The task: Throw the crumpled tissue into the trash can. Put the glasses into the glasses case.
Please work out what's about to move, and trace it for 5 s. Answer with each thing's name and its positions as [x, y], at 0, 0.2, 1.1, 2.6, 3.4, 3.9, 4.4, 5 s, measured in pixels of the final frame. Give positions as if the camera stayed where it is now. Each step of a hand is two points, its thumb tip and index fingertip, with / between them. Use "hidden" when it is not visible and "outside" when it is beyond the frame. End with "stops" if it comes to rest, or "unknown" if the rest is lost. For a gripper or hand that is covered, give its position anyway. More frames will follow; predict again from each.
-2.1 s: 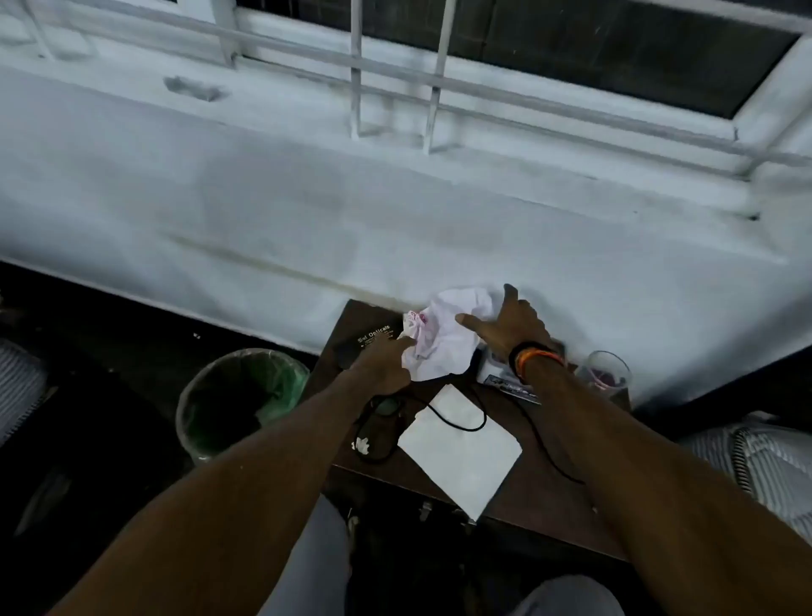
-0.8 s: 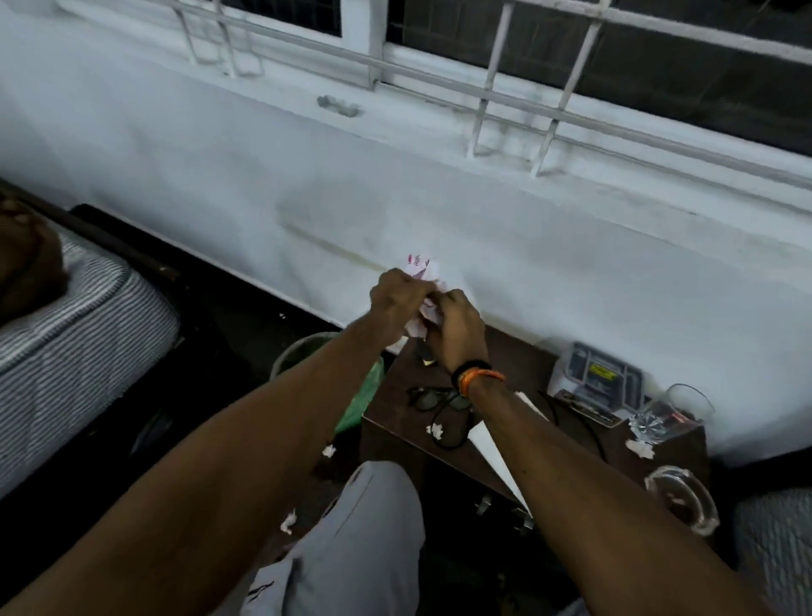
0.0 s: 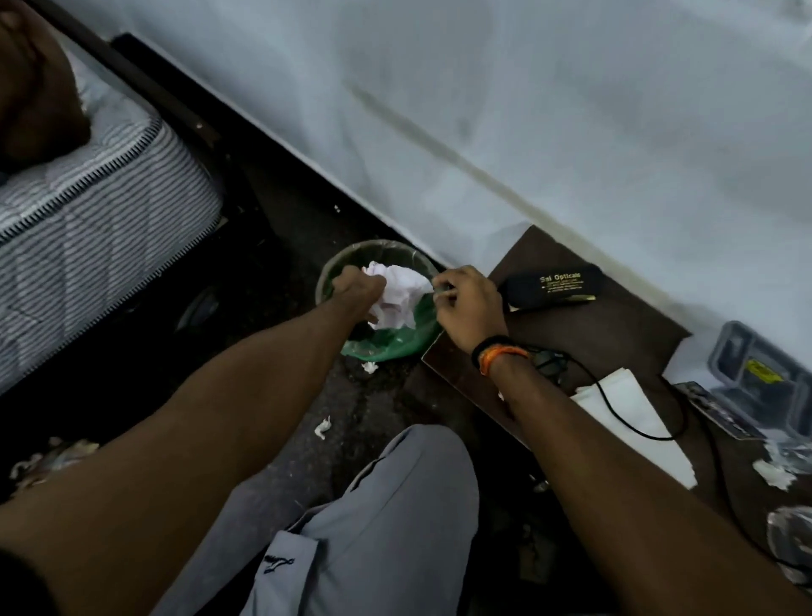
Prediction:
large crumpled white tissue with pink print: [397, 295] [388, 294] [378, 316] stops
small white tissue scrap: [508, 397] [508, 397] [508, 397] [618, 384] [665, 384] [644, 383] [529, 339] hidden
small white tissue scrap: [774, 474] [774, 474] [774, 474] [774, 474] hidden hidden [594, 346] [387, 305]
left hand: [380, 279]/[369, 290] [380, 273]/[366, 285] [497, 354]/[500, 347] [617, 393]/[628, 398] [672, 398]/[670, 394] [656, 396]/[648, 376] [534, 354]/[532, 345] [363, 309]/[371, 310]
right hand: [445, 296]/[435, 286] [425, 299]/[419, 295] [607, 360]/[585, 350] [735, 533]/[712, 510] [732, 470]/[764, 457] [776, 466]/[778, 456] [603, 367]/[583, 344] [389, 307]/[386, 310]

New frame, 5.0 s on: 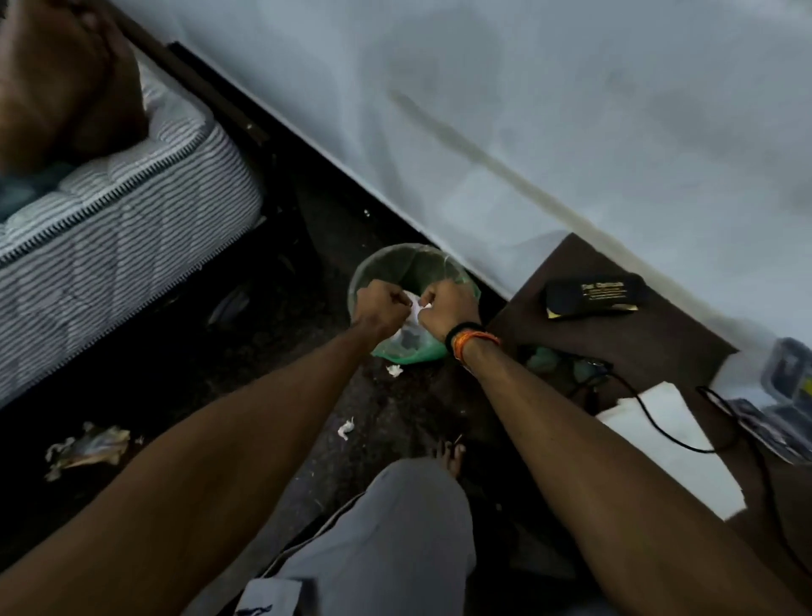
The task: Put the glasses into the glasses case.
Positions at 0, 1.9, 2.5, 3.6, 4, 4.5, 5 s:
small twisted white tissue scrap: [345, 429] hidden [337, 349] hidden hidden hidden hidden
left hand: [400, 310]/[408, 311] [358, 423]/[365, 414] [337, 358]/[336, 358] [426, 312]/[427, 287] [559, 374]/[572, 349] [617, 370]/[629, 369] [567, 331]/[550, 278]
right hand: [427, 308]/[423, 311] [392, 395]/[391, 383] [348, 379]/[346, 382] [468, 328]/[456, 312] [629, 410]/[617, 396] [720, 461]/[724, 458] [674, 401]/[662, 388]

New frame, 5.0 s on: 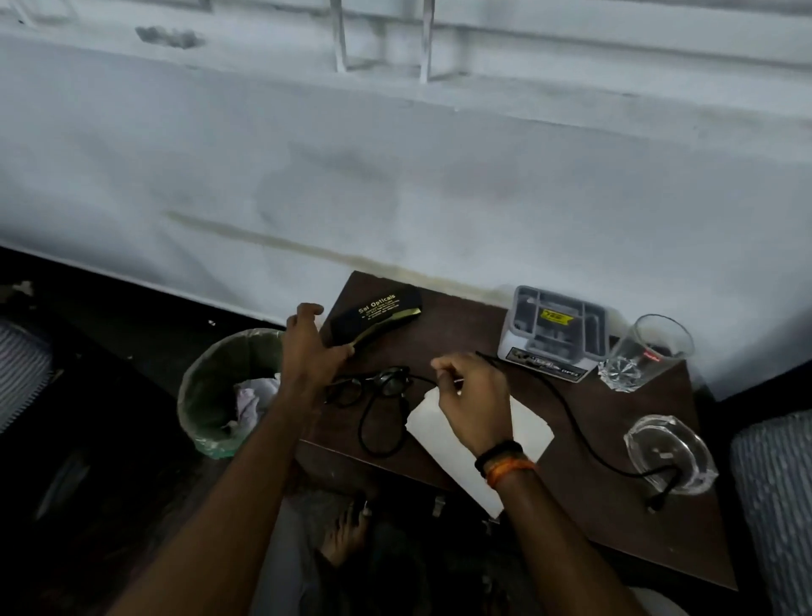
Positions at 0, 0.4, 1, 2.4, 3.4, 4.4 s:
black glasses case with gold lettering: [376, 315] [376, 314] [373, 302] [440, 319] [340, 294] [367, 294]
black-framed glasses: [368, 386] [368, 386] [368, 386] [368, 386] [354, 389] [402, 334]
left hand: [353, 354]/[323, 315] [368, 344]/[344, 310] [366, 320]/[346, 300] [399, 322]/[397, 304] [318, 332]/[303, 284] [357, 326]/[336, 281]
right hand: [445, 374]/[432, 367] [415, 350]/[404, 342] [434, 340]/[425, 326] [467, 334]/[475, 301] [366, 367]/[366, 354] [412, 338]/[408, 332]

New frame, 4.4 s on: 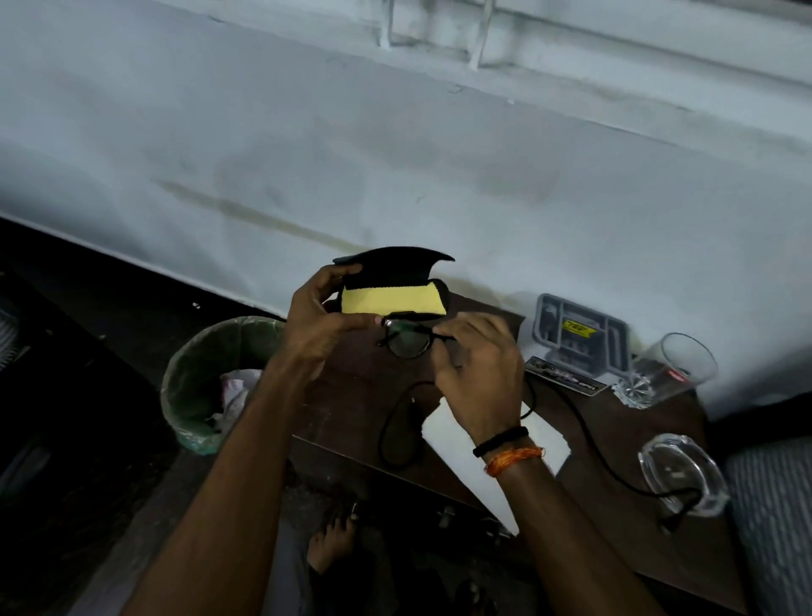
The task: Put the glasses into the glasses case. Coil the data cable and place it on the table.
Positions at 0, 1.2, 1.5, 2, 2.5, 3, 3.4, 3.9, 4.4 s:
black glasses case with gold lettering: [392, 290] [499, 327] [495, 323] [497, 334] [486, 340] [440, 325] [415, 311] [413, 313] [425, 322]
black-framed glasses: [429, 335] [471, 340] [470, 332] [471, 342] hidden hidden hidden hidden hidden
black data cable: [530, 404] [530, 404] [530, 404] [530, 404] [530, 404] [530, 404] [530, 404] [530, 404] [545, 424]
left hand: [384, 323]/[361, 273] [454, 372]/[445, 308] [443, 359]/[435, 298] [448, 357]/[424, 295] [441, 333]/[440, 315] [405, 324]/[391, 309] [383, 326]/[365, 304] [381, 328]/[357, 313] [416, 337]/[397, 346]
right hand: [443, 341]/[439, 334] [485, 347]/[474, 328] [555, 307]/[556, 295] [516, 322]/[507, 320] [495, 340]/[498, 322] [477, 335]/[488, 322] [492, 339]/[487, 338] [451, 388]/[444, 393] [417, 391]/[404, 384]

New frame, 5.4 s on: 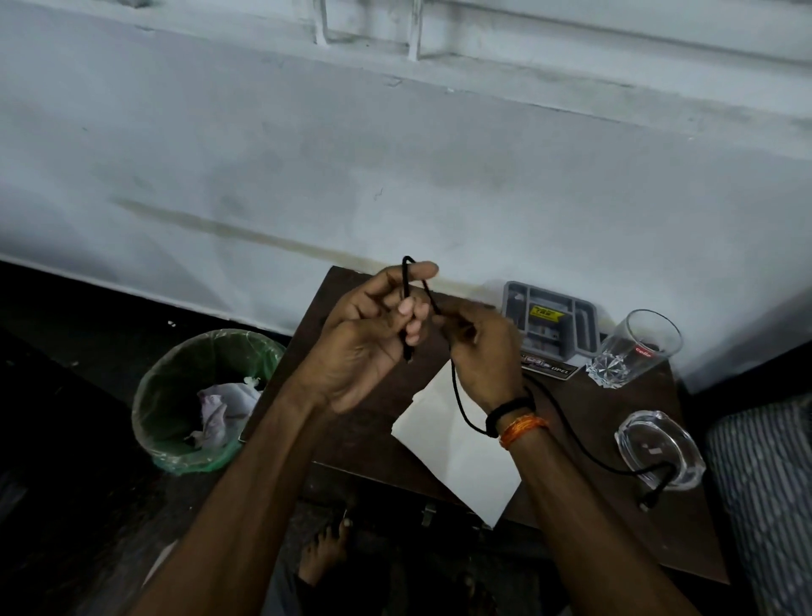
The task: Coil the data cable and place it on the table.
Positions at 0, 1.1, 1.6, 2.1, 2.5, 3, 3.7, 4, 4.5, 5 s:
black data cable: [453, 368] [441, 330] [453, 303] [420, 313] [428, 312] [450, 307] [437, 291] [414, 292] [447, 311] [450, 317]
left hand: [414, 312]/[434, 275] [415, 310]/[422, 278] [434, 324]/[449, 329] [405, 291]/[411, 274] [419, 311]/[425, 269] [451, 328]/[450, 326] [420, 286]/[445, 277] [416, 290]/[430, 273] [443, 308]/[458, 333] [439, 304]/[467, 311]
right hand: [443, 322]/[432, 306] [441, 330]/[439, 341] [481, 300]/[471, 307] [429, 332]/[438, 349] [453, 333]/[438, 322] [479, 304]/[466, 291] [456, 314]/[463, 338] [434, 336]/[443, 357] [467, 312]/[462, 326] [478, 314]/[467, 324]

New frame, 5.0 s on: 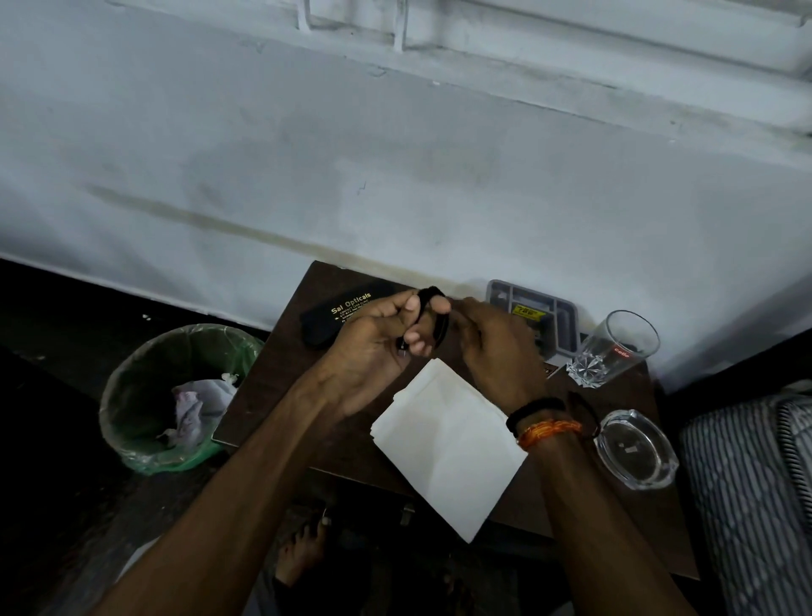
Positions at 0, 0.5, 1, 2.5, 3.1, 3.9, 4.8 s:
black data cable: [431, 315] [394, 297] [437, 309] [422, 342] [414, 347] [436, 331] [446, 351]
left hand: [420, 301]/[448, 309] [399, 288]/[408, 272] [430, 311]/[435, 337] [431, 316]/[435, 340] [422, 326]/[437, 353] [427, 329]/[428, 317] [434, 338]/[442, 329]
right hand: [460, 313]/[449, 322] [414, 342]/[426, 367] [453, 299]/[455, 311] [431, 338]/[429, 335] [434, 328]/[429, 344] [454, 312]/[445, 325] [477, 308]/[471, 300]

